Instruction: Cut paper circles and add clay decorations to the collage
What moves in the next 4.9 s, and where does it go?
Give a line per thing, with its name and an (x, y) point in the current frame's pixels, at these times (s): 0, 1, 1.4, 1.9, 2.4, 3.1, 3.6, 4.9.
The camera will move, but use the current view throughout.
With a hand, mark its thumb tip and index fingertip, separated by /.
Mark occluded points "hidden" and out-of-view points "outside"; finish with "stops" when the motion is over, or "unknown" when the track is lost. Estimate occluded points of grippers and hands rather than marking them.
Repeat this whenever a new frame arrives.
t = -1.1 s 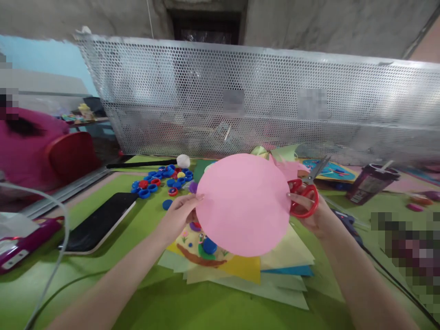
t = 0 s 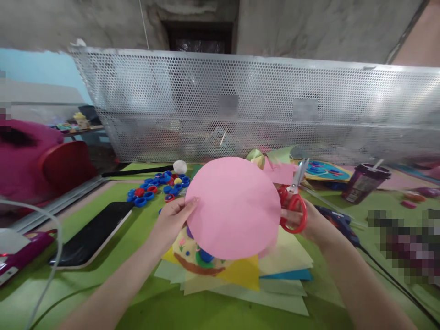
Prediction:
pink paper circle: (233, 208) (241, 204) (249, 207) (293, 217) (293, 233) (259, 238) (261, 216) (261, 216)
red-handled scissors: (294, 196) (300, 190) (307, 192) (336, 195) (326, 201) (273, 204) (288, 208) (295, 210)
yellow collage with clay decorations: (205, 258) (205, 258) (205, 258) (205, 258) (215, 229) (210, 232) (207, 229) (207, 229)
left hand: (200, 200)/(201, 207) (208, 206)/(209, 207) (209, 206)/(210, 211) (252, 294)/(253, 263) (232, 254)/(240, 245) (226, 241)/(231, 232) (247, 275)/(252, 258) (267, 236)/(281, 233)
right hand: (276, 211)/(271, 198) (280, 198)/(285, 192) (285, 198)/(287, 192) (317, 200)/(326, 196) (315, 209)/(319, 208) (260, 206)/(260, 203) (280, 214)/(280, 213) (284, 211)/(279, 213)

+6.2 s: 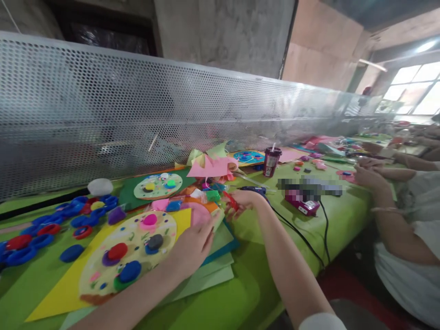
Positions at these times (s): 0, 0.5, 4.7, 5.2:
red-handled scissors: (230, 199) (229, 201) (198, 198) (204, 191)
light green paper sheet: (217, 225) (211, 223) (132, 260) (102, 248)
left hand: (211, 234)/(219, 219) (210, 221)/(201, 201) unknown
right hand: (218, 202)/(217, 205) (217, 199)/(215, 202) (188, 209)/(196, 200) (194, 196)/(200, 196)

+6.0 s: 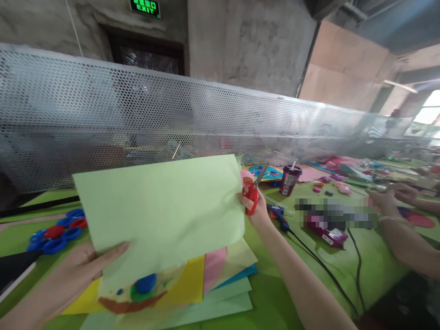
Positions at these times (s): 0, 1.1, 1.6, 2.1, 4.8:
red-handled scissors: (253, 192) (249, 194) (240, 200) (224, 217) (227, 216)
light green paper sheet: (164, 215) (156, 206) (161, 199) (153, 195) hidden
left hand: (127, 241)/(130, 232) (127, 238)/(125, 231) (125, 232)/(124, 224) (126, 235)/(125, 227) unknown
right hand: (237, 195)/(246, 195) (249, 190)/(240, 198) (240, 198)/(231, 208) (219, 216)/(218, 227) (230, 214)/(216, 231)

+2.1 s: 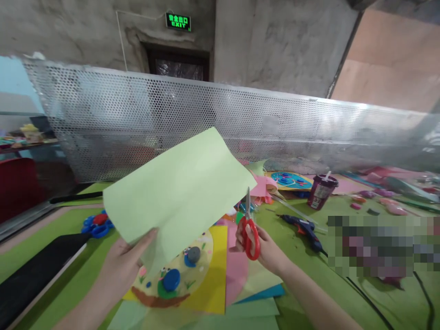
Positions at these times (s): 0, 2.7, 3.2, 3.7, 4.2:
light green paper sheet: (180, 194) hidden (195, 228) (196, 231) (191, 233)
right hand: (245, 224)/(242, 235) (257, 224)/(240, 239) (255, 217)/(240, 233) (250, 212)/(242, 234) (252, 211)/(243, 236)

